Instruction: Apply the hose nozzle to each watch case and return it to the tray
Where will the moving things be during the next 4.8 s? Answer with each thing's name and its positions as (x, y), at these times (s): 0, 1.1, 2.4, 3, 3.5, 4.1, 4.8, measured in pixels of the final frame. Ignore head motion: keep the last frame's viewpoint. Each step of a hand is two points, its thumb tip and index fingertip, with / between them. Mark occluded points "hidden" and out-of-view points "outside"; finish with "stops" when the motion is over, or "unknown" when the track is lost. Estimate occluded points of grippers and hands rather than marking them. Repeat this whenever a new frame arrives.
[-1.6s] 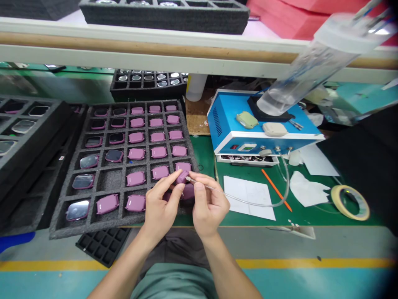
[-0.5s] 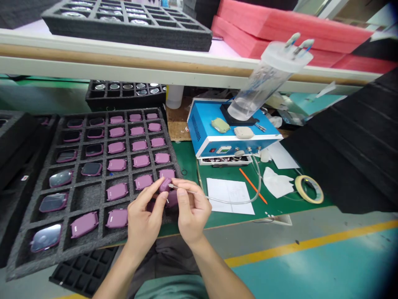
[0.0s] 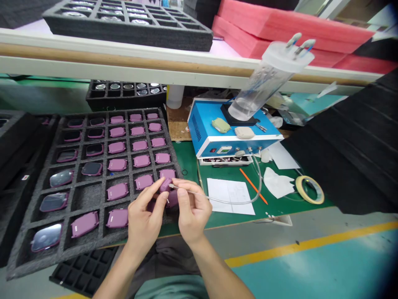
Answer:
clear hose with metal nozzle: (173, 186) (174, 186) (172, 195) (175, 191) stops
purple watch case: (166, 184) (166, 184) (90, 197) stops
purple watch case: (92, 169) (92, 169) (90, 176) (152, 190) (167, 189) stops
left hand: (166, 192)/(165, 179) (166, 191)/(165, 178) (85, 187)/(94, 178) (146, 191)/(149, 182) (168, 194)/(167, 185) stops

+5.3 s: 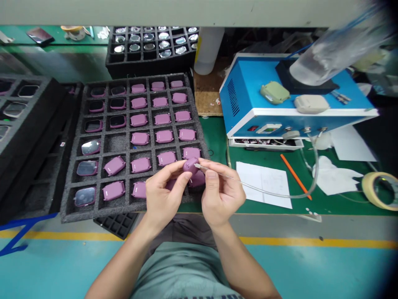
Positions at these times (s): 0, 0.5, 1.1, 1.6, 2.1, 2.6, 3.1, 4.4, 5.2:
clear hose with metal nozzle: (200, 166) (199, 166) (199, 167) (199, 164) (199, 163) (198, 166) (198, 165) (198, 164) (199, 174)
purple watch case: (192, 165) (191, 166) (191, 166) (189, 164) (188, 164) (189, 165) (189, 164) (188, 165) (129, 147)
left hand: (191, 172)/(190, 162) (190, 173)/(190, 161) (190, 172)/(190, 161) (187, 171)/(186, 160) (187, 171)/(185, 160) (188, 172)/(187, 162) (188, 171)/(188, 162) (187, 171)/(186, 161) (124, 149)/(136, 144)

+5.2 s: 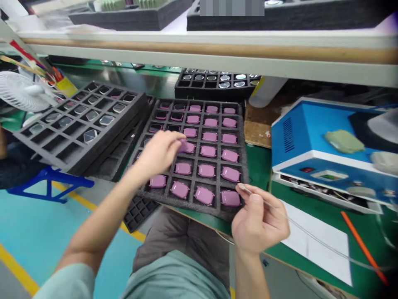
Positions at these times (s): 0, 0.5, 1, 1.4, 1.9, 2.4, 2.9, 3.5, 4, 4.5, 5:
clear hose with metal nozzle: (244, 189) (244, 191) (247, 186) (247, 183) (245, 182) stops
purple watch case: (185, 147) (170, 141) stops
purple watch case: (178, 128) (176, 130) (232, 179) (229, 174) stops
left hand: (183, 147)/(191, 146) (178, 129)/(178, 124) (226, 181)/(229, 173) (231, 180)/(229, 164) (236, 181)/(224, 166) (236, 182)/(226, 167) (236, 184)/(226, 168) (234, 183)/(225, 168) stops
right hand: (255, 193)/(255, 191) (258, 194)/(261, 193) (259, 194)/(255, 191) (255, 193)/(256, 188) (253, 190)/(253, 187) (255, 191)/(253, 187) (254, 190)/(253, 187) (253, 189)/(251, 185) stops

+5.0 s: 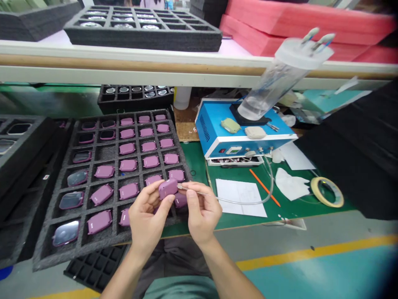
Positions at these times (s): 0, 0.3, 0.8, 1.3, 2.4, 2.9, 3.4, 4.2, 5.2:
clear hose with metal nozzle: (182, 188) (182, 186) (182, 187) (183, 187) (180, 197) (178, 198) (184, 191) (185, 187) (185, 187)
purple watch case: (168, 189) (168, 189) (168, 188) (169, 188) (105, 160) (108, 152) stops
purple watch case: (107, 135) (107, 135) (107, 135) (107, 135) (107, 135) (108, 139) (161, 186) (171, 186) (171, 187)
left hand: (174, 193)/(164, 181) (175, 193)/(164, 181) (175, 194)/(164, 182) (175, 194)/(164, 181) (108, 165)/(114, 155) (110, 142)/(116, 136) (166, 189)/(159, 180) (175, 190)/(166, 183) (177, 190)/(167, 184)
right hand: (190, 191)/(186, 189) (190, 191)/(186, 189) (190, 191)/(185, 189) (190, 191)/(186, 189) (186, 200)/(185, 198) (185, 199)/(184, 197) (194, 195)/(192, 192) stops

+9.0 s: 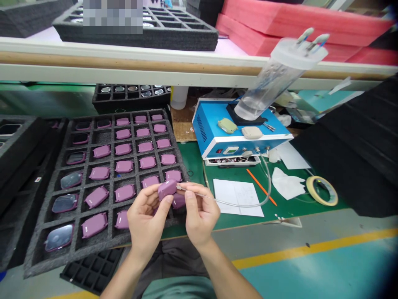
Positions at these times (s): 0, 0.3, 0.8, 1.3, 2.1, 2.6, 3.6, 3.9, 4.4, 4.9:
clear hose with metal nozzle: (181, 188) (182, 187) (180, 197) (176, 198) (182, 191) (183, 189) (182, 190) (182, 189) stops
purple watch case: (167, 189) (168, 189) (101, 143) (104, 139) stops
purple watch case: hidden hidden (103, 131) (103, 130) (157, 185) (168, 187) stops
left hand: (173, 194)/(163, 187) (174, 195)/(164, 187) (99, 142)/(100, 135) (106, 132)/(109, 126) (160, 189)/(153, 176) (172, 193)/(163, 186) stops
right hand: (189, 192)/(185, 190) (190, 193)/(185, 190) (188, 199)/(187, 198) (184, 201)/(184, 198) (191, 197)/(189, 194) (191, 195)/(190, 191) (191, 195)/(190, 191) (190, 194)/(188, 190) stops

